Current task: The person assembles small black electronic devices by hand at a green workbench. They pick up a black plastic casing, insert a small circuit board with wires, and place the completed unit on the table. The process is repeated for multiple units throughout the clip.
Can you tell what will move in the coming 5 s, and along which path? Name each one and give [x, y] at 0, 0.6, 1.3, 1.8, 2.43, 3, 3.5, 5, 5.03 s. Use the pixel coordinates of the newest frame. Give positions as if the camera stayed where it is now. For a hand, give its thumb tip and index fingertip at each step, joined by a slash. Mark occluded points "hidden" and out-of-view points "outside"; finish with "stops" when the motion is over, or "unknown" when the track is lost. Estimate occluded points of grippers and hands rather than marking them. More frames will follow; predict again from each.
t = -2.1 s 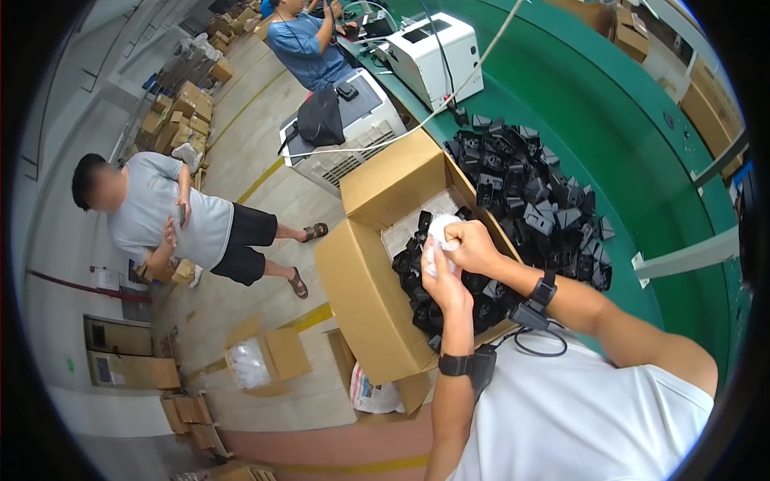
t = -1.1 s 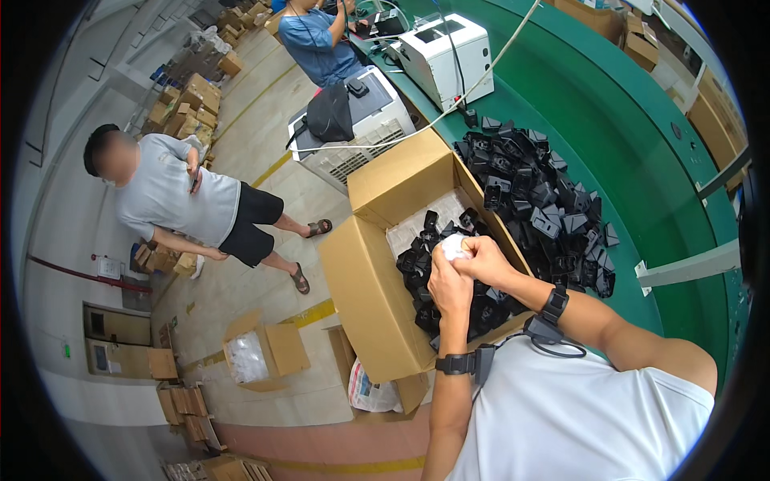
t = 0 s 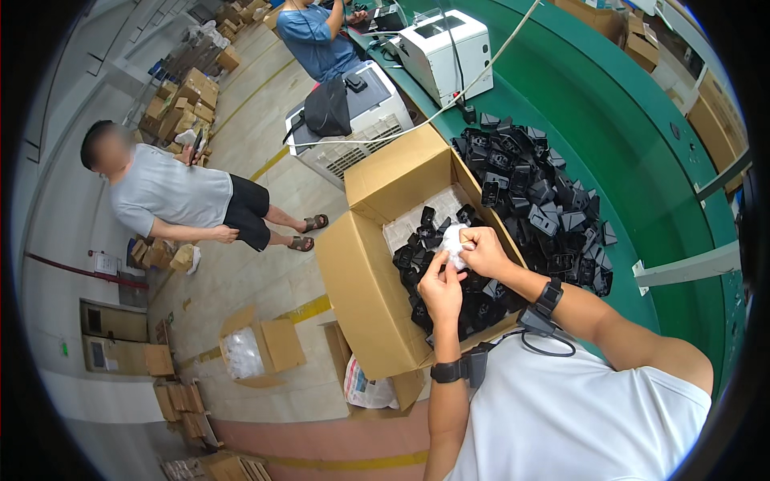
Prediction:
crumpled white plastic bag: [455, 243] [439, 267] [440, 262] [434, 273] [436, 299] [406, 331] [345, 388] hidden hidden
left hand: [453, 260]/[447, 252] [438, 267]/[437, 252] [437, 268]/[432, 256] [431, 274]/[425, 274] [436, 299]/[428, 300] [404, 331]/[399, 321] [350, 379]/[346, 375] outside outside
right hand: [464, 250]/[476, 247] [455, 283]/[464, 272] [449, 255]/[458, 253] [452, 291]/[458, 279] [443, 295]/[453, 285] [415, 342]/[411, 333] [350, 401]/[332, 392] [441, 391]/[442, 376] [450, 390]/[451, 375]

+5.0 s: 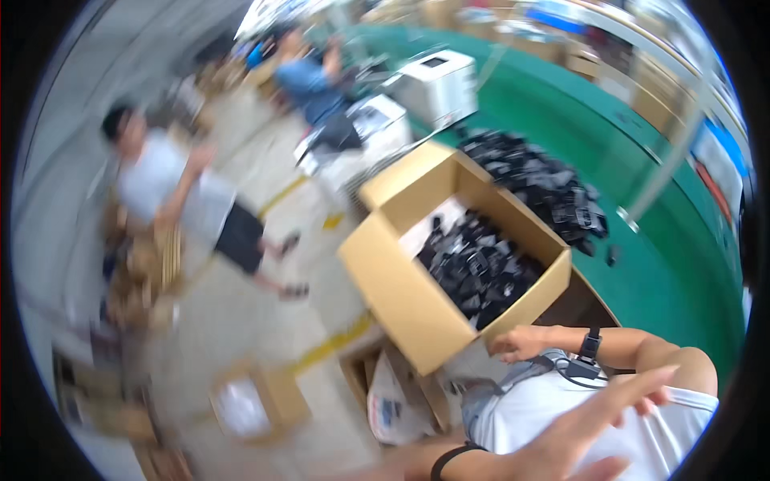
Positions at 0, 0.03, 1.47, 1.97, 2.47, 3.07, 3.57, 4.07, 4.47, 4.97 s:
bunch of black plastic casings: [563, 207] [563, 207] [563, 207] [563, 207] [563, 207] [548, 196] [555, 211] [591, 237] [603, 248] [625, 264]
left hand: [618, 465]/[658, 382] [604, 438]/[632, 386] [572, 354]/[562, 354] [565, 359]/[561, 354] [549, 230]/[533, 206] [534, 178]/[507, 165] [550, 193]/[528, 184] [581, 214]/[559, 207] [601, 229]/[583, 218] [619, 255]/[611, 231]
right hand: [500, 362]/[492, 351] [507, 359]/[500, 349] [642, 333]/[654, 327] [687, 360]/[696, 353] [693, 332]/[701, 326] [561, 177]/[558, 155] [552, 188]/[546, 180] [583, 209]/[575, 206] [602, 230]/[595, 220] [636, 264]/[634, 248]

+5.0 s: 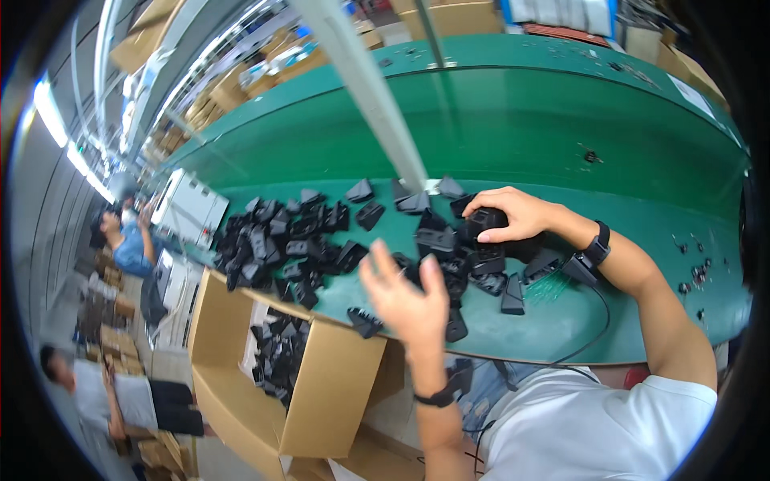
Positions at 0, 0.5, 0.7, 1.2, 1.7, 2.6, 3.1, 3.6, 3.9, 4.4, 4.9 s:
bunch of black plastic casings: [463, 253] [484, 248] [491, 238] [520, 232] stops
black plastic casing: hidden hidden hidden [561, 306] [634, 296] [670, 232] [662, 223] [671, 220] [673, 218] [669, 222] [661, 223]
small circuit board with wires: hidden [597, 156] [598, 171] [596, 211] [617, 239] [634, 228] [639, 228] [649, 246] [646, 245] [638, 252] hidden
left hand: [425, 262]/[373, 245] [475, 289]/[432, 262] [491, 274]/[460, 251] [521, 318]/[507, 297] [566, 268]/[563, 254] [609, 268]/[617, 232] [608, 267]/[605, 230] [610, 272]/[609, 222] [612, 268]/[609, 222] [605, 261]/[604, 225] [600, 231]/[593, 212]
right hand: [482, 239]/[468, 214] [531, 221]/[526, 191] [571, 166]/[568, 144] [580, 221]/[576, 201] [594, 231]/[596, 230] [621, 235]/[620, 230] [628, 241]/[631, 233] [632, 263]/[636, 261] [624, 266]/[630, 263] [615, 271]/[616, 261] [606, 284]/[602, 267]

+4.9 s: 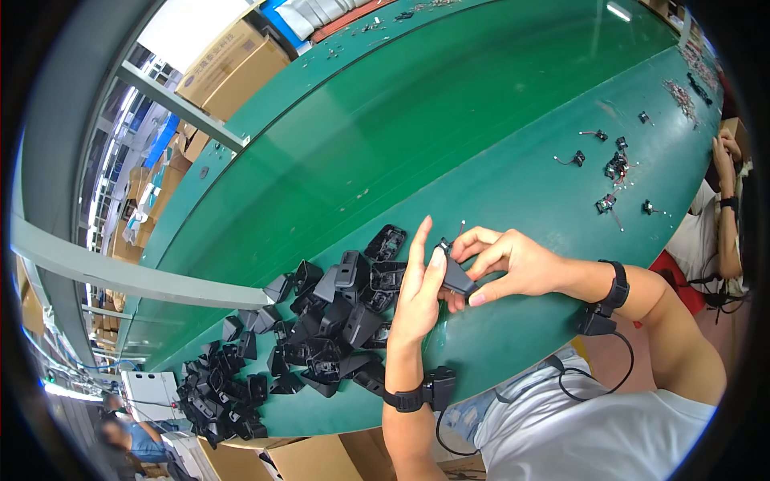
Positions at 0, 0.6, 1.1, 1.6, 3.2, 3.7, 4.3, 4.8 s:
black plastic casing: [455, 274] [401, 163] [382, 181] stops
black plastic casing: [385, 243] [385, 243] [385, 243] [391, 246] [440, 260] [449, 256] [444, 261] [431, 252]
small circuit board with wires: [444, 244] [444, 244] [444, 244] [440, 234] [451, 263] hidden hidden hidden
left hand: [436, 251]/[428, 220] [420, 252]/[373, 234] [425, 270]/[407, 258] [406, 254]/[387, 241] [438, 251]/[420, 217] [420, 245]/[419, 219] [426, 246]/[418, 221] [425, 245]/[401, 220]
right hand: [477, 305]/[464, 287] [425, 180]/[420, 161] [499, 168]/[489, 155] [447, 236]/[433, 226] [461, 263]/[463, 255] [456, 283]/[447, 262] [467, 232]/[454, 239] [459, 236]/[453, 237]

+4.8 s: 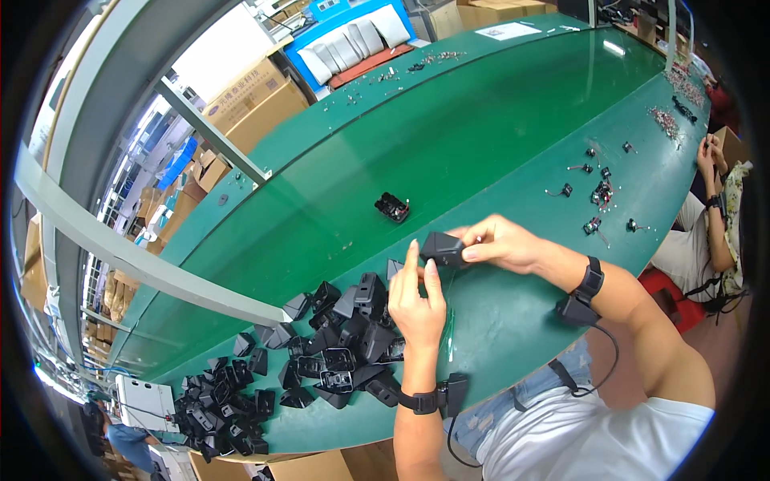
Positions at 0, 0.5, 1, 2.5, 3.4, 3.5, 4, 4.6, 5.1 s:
black plastic casing: [443, 250] [433, 183] [420, 193] stops
black plastic casing: hidden [415, 268] [487, 278] [470, 257] [467, 278] [470, 277] [471, 270] [464, 254] [439, 183]
black plastic casing: hidden hidden [414, 264] [414, 264] [414, 264] [414, 264] [414, 264] [414, 264] [432, 271]
small circuit board with wires: [567, 190] [567, 190] [566, 190] [488, 260] [485, 275] hidden hidden hidden hidden
left hand: [433, 264]/[413, 243] [431, 284]/[409, 258] [496, 296]/[466, 254] [485, 290]/[450, 241] [474, 303]/[454, 251] [477, 301]/[455, 249] [487, 288]/[462, 252] [472, 277]/[445, 245] [444, 285]/[424, 253]
right hand: [462, 254]/[457, 258] [448, 201]/[437, 183] [566, 196]/[562, 184] [480, 276]/[486, 271] [467, 292]/[467, 290] [468, 293]/[466, 293] [482, 281]/[472, 282] [476, 252]/[467, 254] [449, 204]/[444, 184]

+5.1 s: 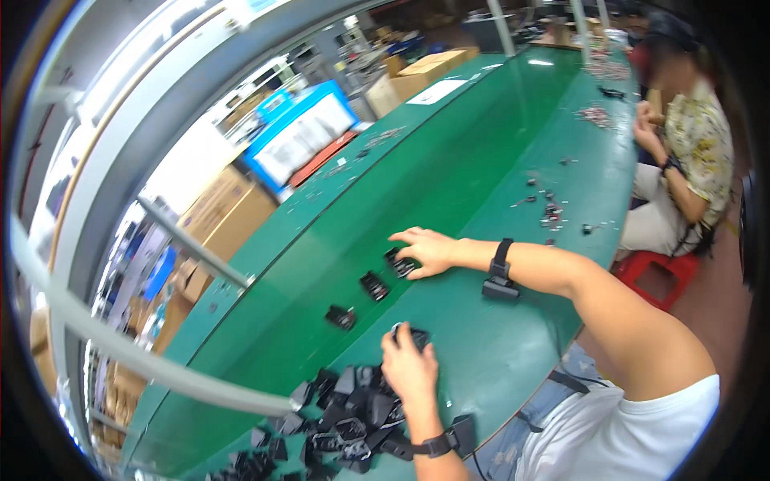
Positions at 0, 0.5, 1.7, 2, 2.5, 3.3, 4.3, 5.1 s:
black plastic casing: [401, 261] [388, 276] stops
black plastic casing: [414, 338] [461, 328] [451, 330] [446, 328] [436, 334] hidden [442, 336] [432, 333]
bunch of wired circuit boards: [552, 215] [545, 225] [453, 297] [437, 304] hidden hidden hidden hidden
left hand: [430, 347]/[403, 325] [476, 341]/[451, 313] [457, 346]/[423, 323] [462, 341]/[423, 322] [442, 339]/[410, 323] [429, 331]/[402, 317] [453, 338]/[423, 318] [452, 341]/[409, 323]
right hand: [416, 276]/[407, 260] [527, 244]/[528, 207] [442, 296]/[434, 284] [441, 313]/[434, 306] [423, 325]/[419, 317] [386, 318]/[390, 316] [430, 322]/[429, 320] [437, 316]/[433, 312]

